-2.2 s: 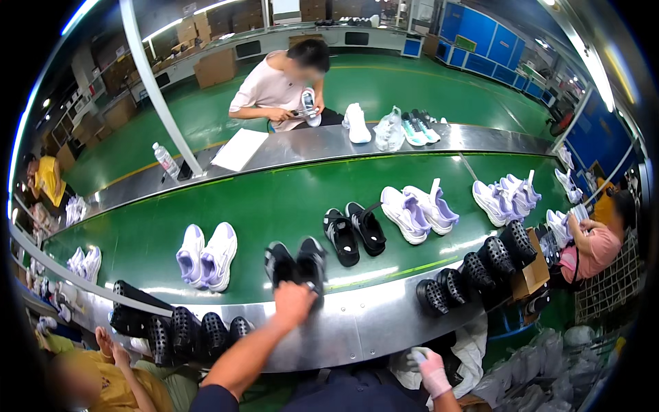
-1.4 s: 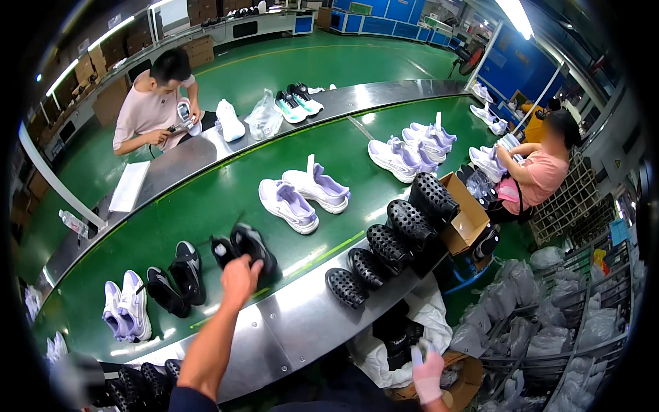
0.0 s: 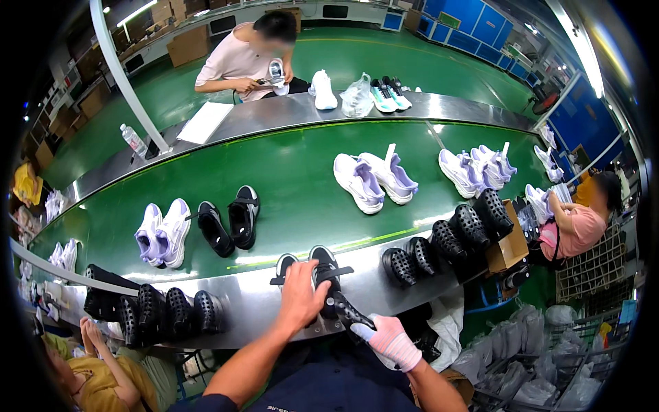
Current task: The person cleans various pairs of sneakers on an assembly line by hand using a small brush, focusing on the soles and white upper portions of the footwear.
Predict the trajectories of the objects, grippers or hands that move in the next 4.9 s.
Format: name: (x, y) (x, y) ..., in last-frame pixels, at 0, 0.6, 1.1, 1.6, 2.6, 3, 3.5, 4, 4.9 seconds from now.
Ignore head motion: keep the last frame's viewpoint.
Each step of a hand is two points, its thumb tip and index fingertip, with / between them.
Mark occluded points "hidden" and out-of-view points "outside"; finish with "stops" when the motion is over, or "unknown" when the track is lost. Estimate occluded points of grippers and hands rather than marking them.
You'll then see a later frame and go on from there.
black strap sneaker, left foot: (286, 272) (286, 272) (286, 272) (286, 272) (286, 272) (298, 288) (293, 282) (297, 282) (290, 291)
black perforated shoe insert: (348, 311) (345, 293) (346, 283) hidden hidden hidden hidden hidden hidden
black perforated shoe insert: hidden hidden hidden hidden (301, 337) (313, 318) (306, 295) hidden hidden
left hand: (327, 284)/(315, 262) (341, 284)/(341, 263) (340, 297)/(329, 278) (285, 318)/(272, 308) (296, 307)/(295, 297) (295, 293)/(290, 287) (299, 291)/(301, 284) (302, 304)/(285, 279) (283, 305)/(279, 288)
right hand: (352, 328)/(366, 330) (347, 300)/(355, 290) (351, 289)/(356, 287) (347, 298)/(359, 290) (303, 343)/(306, 333) (321, 330)/(338, 325) (306, 309)/(309, 304) (307, 300)/(321, 285) (302, 290)/(299, 282)

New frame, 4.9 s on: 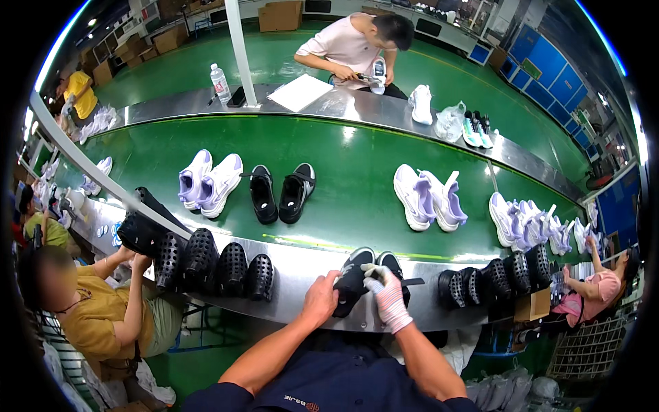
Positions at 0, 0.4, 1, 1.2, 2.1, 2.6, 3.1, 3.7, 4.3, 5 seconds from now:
black strap sneaker, left foot: (352, 280) (352, 285) (346, 301) (351, 303) (337, 320) (336, 319) (324, 276) stops
black strap sneaker, right foot: (391, 276) (391, 276) (391, 276) (391, 276) (391, 276) (391, 276) (391, 276) (391, 276) (389, 291) (390, 287)
left hand: (337, 292)/(341, 274) (349, 303)/(353, 295) (320, 319)/(317, 305) (314, 311)/(319, 288) (310, 306)/(339, 289) (304, 305)/(326, 286) (316, 295)/(306, 286) (319, 294)/(314, 289) (367, 304)/(363, 295) (376, 298)/(365, 305)
right hand: (365, 283)/(364, 275) (369, 278)/(371, 277) (355, 313)/(354, 311) (358, 329)/(361, 323) (344, 317)/(348, 315) (336, 300)/(345, 296) (328, 299)/(344, 300) (330, 298)/(341, 303) (385, 308)/(394, 298) (364, 310)/(371, 314)

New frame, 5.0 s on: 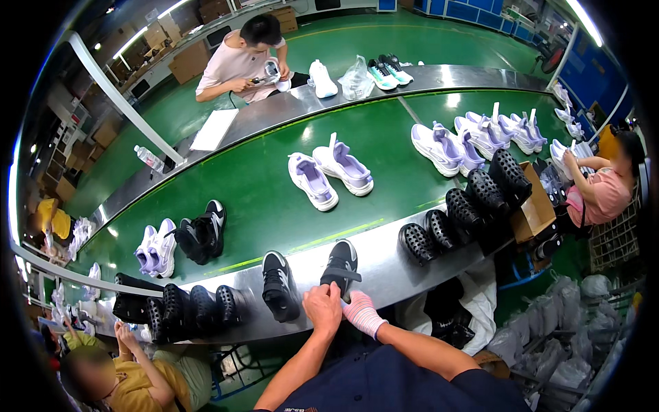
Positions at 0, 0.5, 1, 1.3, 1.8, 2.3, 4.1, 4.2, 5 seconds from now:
black strap sneaker, right foot: (340, 270) (337, 270) (334, 273) (336, 274) (345, 273) (350, 271) (242, 235) stops
white and lavender sneaker, left foot: (312, 181) (312, 181) (312, 181) (312, 181) (312, 181) (312, 181) (298, 189) (299, 189) (297, 272)
white and lavender sneaker, right foot: (345, 168) (345, 168) (345, 168) (345, 168) (345, 168) (345, 168) (330, 175) (330, 174) (340, 254)
left hand: (335, 285)/(331, 295) (337, 288)/(330, 293) (329, 288)/(330, 297) (330, 288)/(331, 297) (340, 295)/(327, 296) (338, 292)/(330, 292) (332, 197)/(336, 183) (335, 200)/(338, 185) (330, 325)/(325, 298)
right hand: (335, 300)/(349, 299) (345, 294)/(349, 293) (341, 276)/(343, 281) (345, 287)/(347, 293) (363, 291)/(370, 284) (360, 292)/(356, 285) (452, 365)/(453, 362) (452, 365)/(454, 362) (469, 233)/(483, 216)

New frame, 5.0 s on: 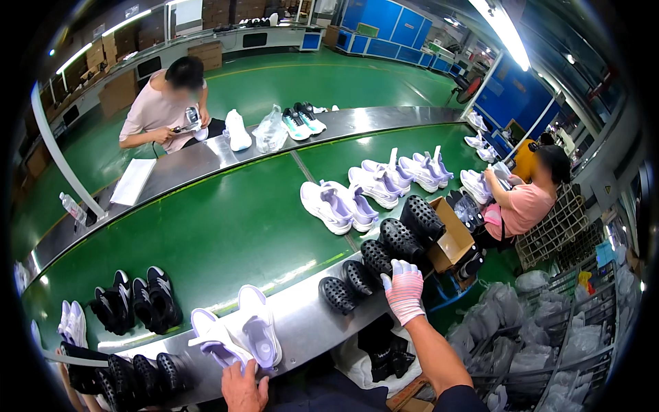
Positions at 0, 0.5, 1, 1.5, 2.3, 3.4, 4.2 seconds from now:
white and lavender sneaker, right foot: (258, 325) (258, 325) (256, 325) (282, 320) (270, 325) (245, 334) (245, 334)
black perforated shoe insert: (379, 259) (308, 365) (278, 352) (294, 330) hidden hidden hidden
black perforated shoe insert: hidden hidden hidden hidden hidden (250, 389) (251, 346)
left hand: (264, 384)/(252, 360) (299, 360)/(291, 336) (258, 324)/(251, 318) (289, 338)/(266, 313) (261, 373)/(248, 364) (235, 362)/(233, 352) (237, 335)/(233, 332)
right hand: (382, 278)/(394, 260) (325, 381)/(330, 363) (288, 359)/(305, 356) (297, 335)/(307, 321) (287, 337)/(298, 325) (254, 394)/(258, 379) (264, 360)/(277, 355)

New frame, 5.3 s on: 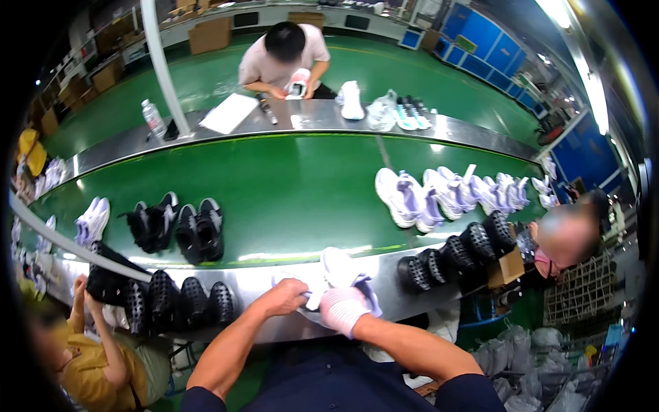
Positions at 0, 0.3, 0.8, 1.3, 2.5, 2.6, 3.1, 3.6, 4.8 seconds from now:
white and lavender sneaker, left foot: (309, 299) (306, 293) (321, 309) (321, 308) (305, 291) (304, 292) (302, 294) (271, 250) (219, 232)
white and lavender sneaker, right foot: (347, 276) (347, 276) (347, 276) (347, 276) (347, 276) (347, 276) (351, 282) (306, 244) (251, 226)
white and lavender sneaker, left foot: (396, 197) (396, 197) (396, 197) (396, 197) (396, 197) (396, 197) (396, 197) (396, 197) (304, 286)
black perforated shoe insert: (317, 298) (314, 298) (338, 315) (344, 313) hidden hidden hidden hidden hidden
left hand: (304, 300)/(304, 298) (299, 294)/(303, 291) (302, 297)/(308, 294) (314, 299)/(313, 294) (310, 316)/(290, 299) (306, 316)/(292, 306) (319, 342)/(313, 324) (297, 285)/(293, 277) (291, 306)/(275, 302)
right hand: (331, 308)/(334, 308) (331, 308)/(333, 308) (353, 325)/(366, 324) (350, 337)/(352, 335) (319, 309)/(326, 308) (318, 310)/(324, 309) (373, 297)/(381, 288) (380, 268)/(390, 251) (411, 297)/(424, 284)

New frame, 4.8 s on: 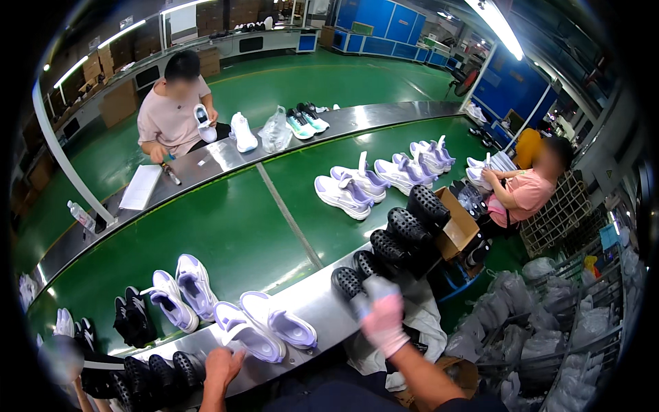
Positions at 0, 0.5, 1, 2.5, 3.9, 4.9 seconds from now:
white and lavender sneaker, left foot: (247, 332) (240, 326) (240, 326) (240, 326) (252, 319) (252, 325)
black perforated shoe insert: (389, 247) (384, 251) (326, 360) (308, 317) hidden hidden
black perforated shoe insert: hidden hidden hidden hidden (281, 361) (269, 331)
left hand: (247, 352)/(234, 352) (293, 343)/(281, 323) (315, 366)/(311, 345) (283, 355)/(269, 349) (263, 337)/(263, 335) (262, 339)/(246, 325)
right hand: (355, 310)/(364, 293) (394, 279)/(403, 262) (342, 374)/(356, 361) (310, 324)/(319, 313) (292, 374)/(314, 363) (277, 333)/(280, 324)

